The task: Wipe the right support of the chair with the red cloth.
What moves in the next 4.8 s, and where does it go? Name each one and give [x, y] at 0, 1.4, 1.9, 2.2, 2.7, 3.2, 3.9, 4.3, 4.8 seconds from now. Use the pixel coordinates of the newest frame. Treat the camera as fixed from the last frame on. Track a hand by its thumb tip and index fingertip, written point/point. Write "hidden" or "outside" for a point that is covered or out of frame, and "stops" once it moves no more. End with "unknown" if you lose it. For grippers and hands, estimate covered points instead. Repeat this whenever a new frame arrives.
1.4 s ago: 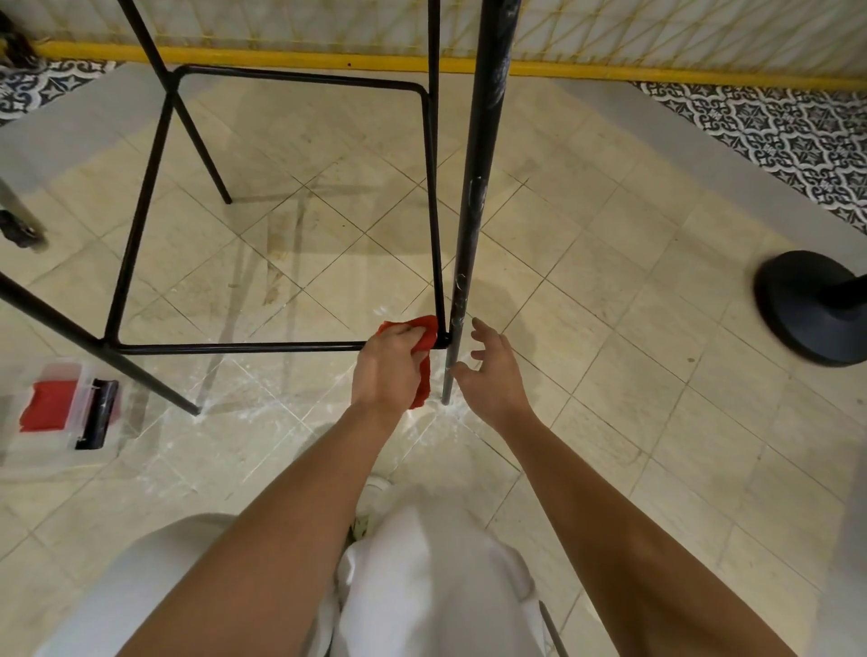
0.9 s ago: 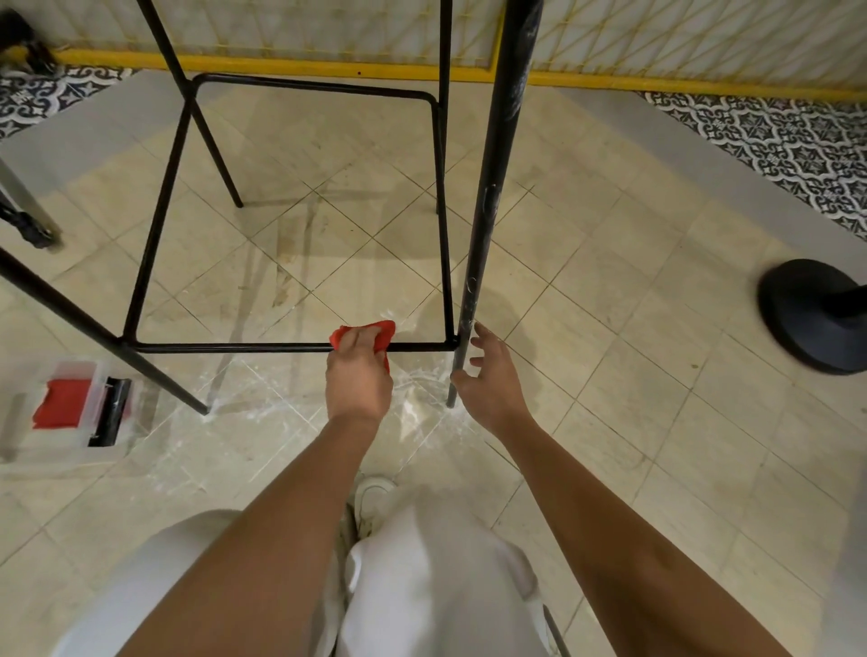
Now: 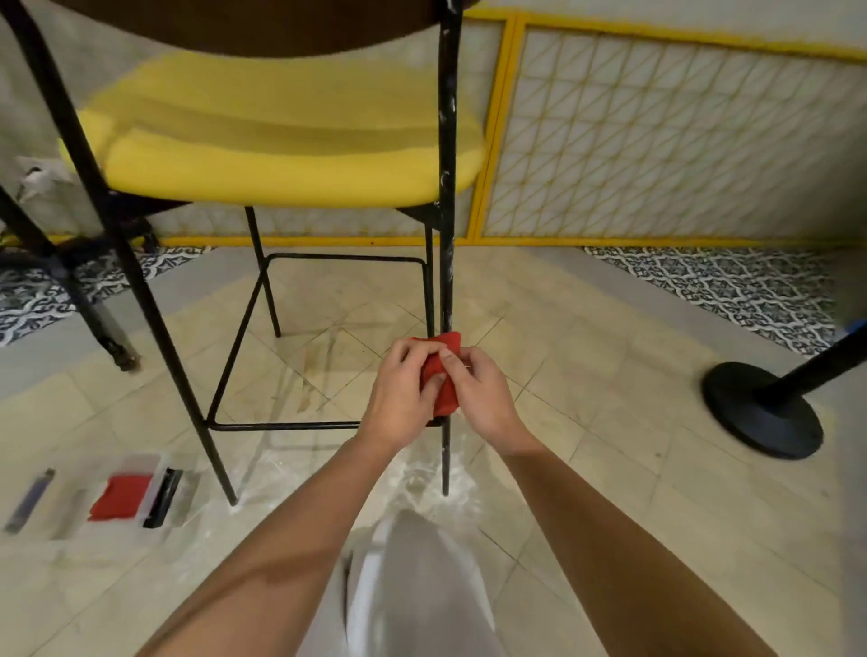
red cloth: [440, 371] outside outside outside outside outside [466, 75] outside outside
left hand: [439, 372]/[445, 345] outside outside outside outside outside outside outside outside
right hand: [443, 348]/[439, 357] outside outside outside outside outside [453, 32]/[465, 16] outside [443, 14]/outside

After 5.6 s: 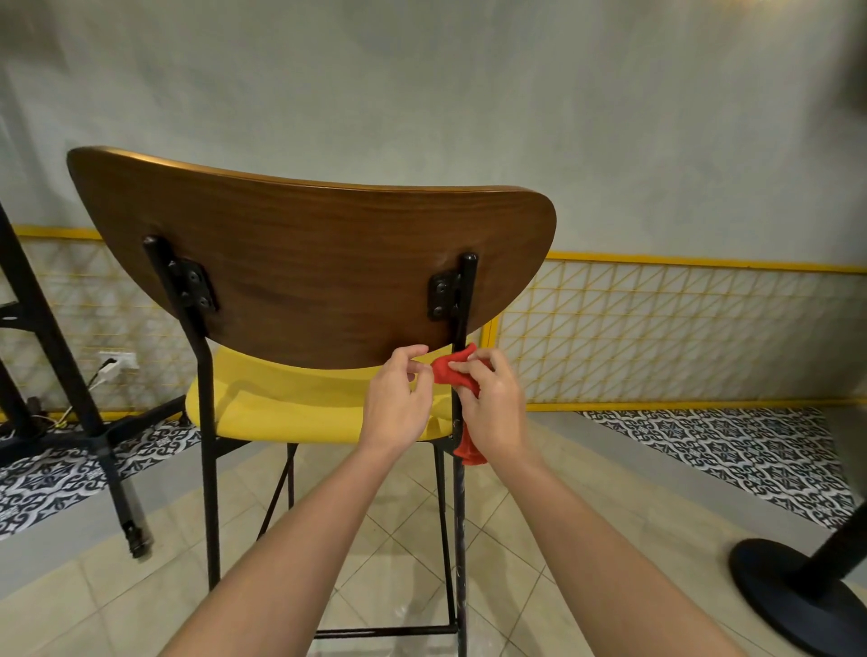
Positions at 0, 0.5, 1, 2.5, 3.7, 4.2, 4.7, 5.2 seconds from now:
red cloth: [459, 379] [472, 364] [455, 412] [457, 451] [448, 424] [450, 459] [456, 439] [450, 499]
left hand: [424, 358]/[425, 343] [430, 352]/[432, 336] [426, 371]/[429, 359] [429, 394]/[437, 385] [419, 399]/[422, 385] [422, 430]/[427, 420] [424, 442]/[429, 436] [422, 478]/[428, 470]
right hand: [461, 383]/[453, 362] [478, 328]/[483, 313] [458, 374]/[465, 365] [455, 426]/[470, 408] [467, 443]/[448, 416] [477, 482]/[452, 456] [474, 456]/[452, 428] [473, 513]/[449, 495]

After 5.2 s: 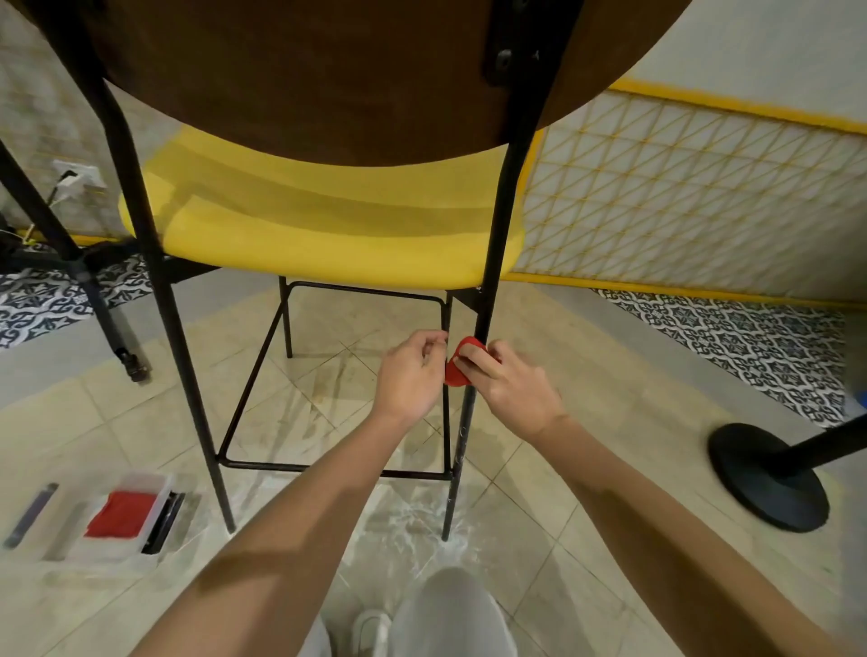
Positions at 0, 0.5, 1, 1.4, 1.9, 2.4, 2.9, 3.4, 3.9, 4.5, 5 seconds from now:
red cloth: [465, 362] [473, 303] [463, 378] [461, 399] [464, 387] [509, 333] [496, 326] [484, 401] [489, 362] [480, 429] [486, 391]
left hand: [436, 335]/[442, 327] [437, 321]/[452, 329] [429, 345]/[444, 343] [437, 364]/[449, 362] [436, 357]/[449, 353] [447, 332]/[465, 327] [452, 311]/[472, 309] [454, 344]/[469, 340] [446, 335]/[461, 329] [449, 357]/[458, 355] [449, 356]/[464, 351]
right hand: [489, 379]/[465, 357] [495, 313]/[475, 292] [483, 397]/[460, 374] [478, 411]/[460, 397] [482, 398]/[461, 386] [515, 325]/[512, 295] [501, 277]/[506, 264] [484, 360]/[482, 347] [494, 322]/[486, 319] [480, 395]/[473, 384] [490, 358]/[481, 349]

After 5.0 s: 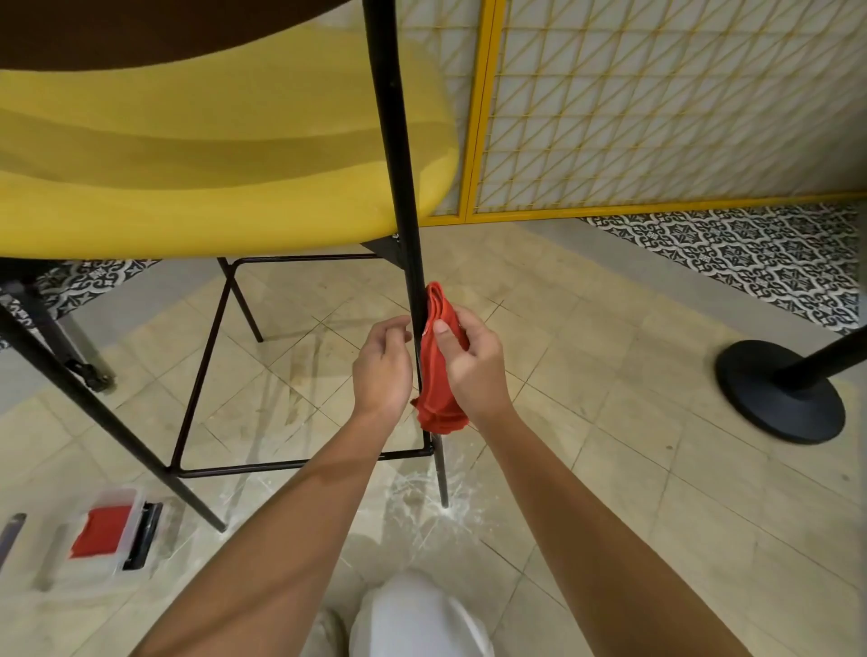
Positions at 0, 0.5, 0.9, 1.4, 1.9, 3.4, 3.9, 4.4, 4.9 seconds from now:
red cloth: [439, 362] [437, 416] [444, 415] [433, 420] [440, 424] [419, 449] [428, 425] [442, 465] [441, 465]
left hand: [392, 324]/[412, 316] [402, 337]/[428, 334] [402, 344]/[425, 343] [397, 354]/[419, 351] [392, 368]/[413, 360] [416, 427]/[389, 411] [419, 401]/[400, 373] [428, 426]/[426, 415] [421, 423]/[428, 415]
right hand: [438, 321]/[427, 311] [437, 379]/[430, 375] [444, 378]/[433, 370] [438, 388]/[432, 375] [442, 394]/[439, 381] [425, 426]/[434, 412] [468, 379]/[453, 390] [464, 389]/[447, 399] [467, 397]/[444, 413]

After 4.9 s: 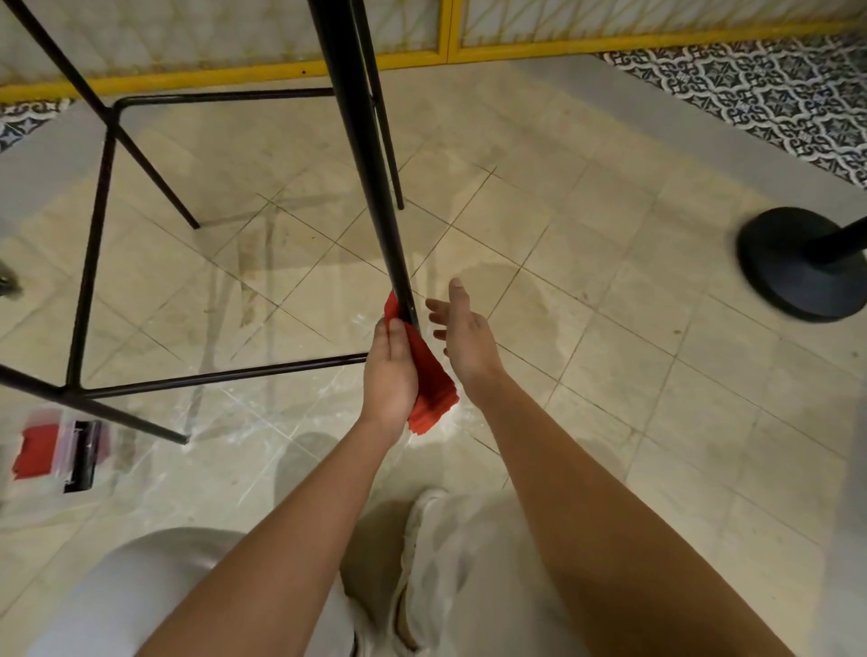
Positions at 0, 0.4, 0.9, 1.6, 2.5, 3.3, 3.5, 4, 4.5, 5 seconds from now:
red cloth: [421, 368] [416, 386] [404, 358] [427, 331] [426, 340] [396, 362] [403, 368] [408, 392] [417, 403] [449, 417]
left hand: [392, 317]/[402, 306] [400, 334]/[410, 333] [414, 364]/[404, 331] [409, 373]/[415, 327] [401, 376]/[422, 338] [389, 300]/[404, 298] [395, 314]/[417, 323] [405, 343]/[404, 340] [394, 355]/[406, 353] [442, 379]/[452, 387]
right hand: [454, 279]/[423, 302] [452, 281]/[419, 303] [460, 277]/[426, 297] [478, 286]/[439, 320] [465, 288]/[426, 333] [468, 282]/[438, 303] [468, 280]/[436, 303] [463, 282]/[429, 311] [457, 327]/[446, 350] [452, 381]/[439, 404]

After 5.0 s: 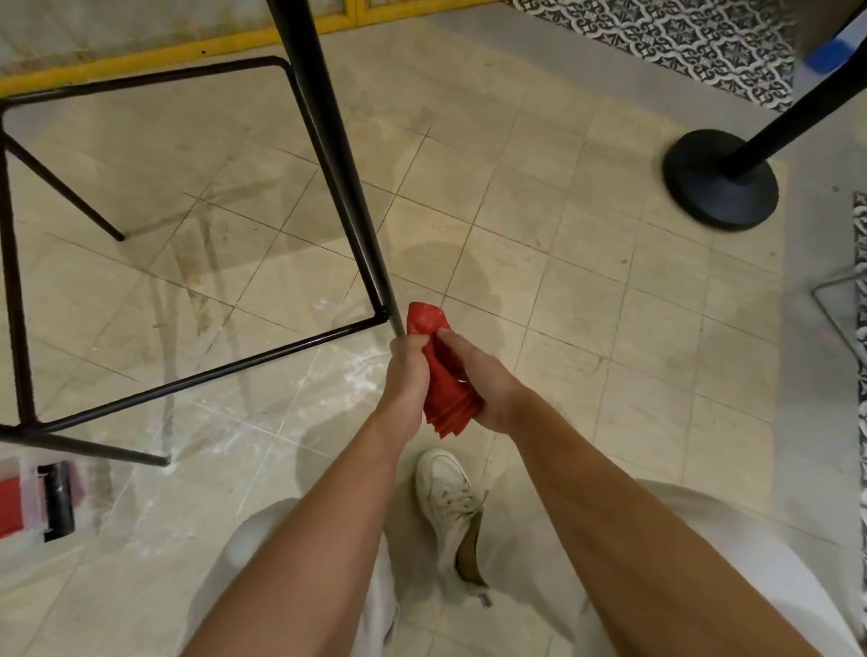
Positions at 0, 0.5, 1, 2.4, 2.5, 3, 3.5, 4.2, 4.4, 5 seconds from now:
red cloth: [439, 370] [452, 351] [401, 315] [413, 370] [412, 368] [414, 374] [418, 394] [407, 359] [412, 363] [413, 375]
left hand: [425, 335]/[435, 343] [394, 342]/[395, 333] [363, 346]/[374, 337] [380, 350]/[386, 347] [382, 351]/[387, 348] [389, 357]/[397, 353] [408, 366]/[408, 369] [393, 331]/[395, 324] [395, 333]/[395, 320] [391, 350]/[400, 338]
right hand: [436, 335]/[426, 360] [450, 329]/[457, 322] [397, 346]/[398, 295] [420, 372]/[410, 355] [419, 376]/[409, 357] [423, 376]/[405, 359] [417, 359]/[410, 365] [408, 323]/[413, 328] [410, 324]/[415, 335] [434, 316]/[411, 329]

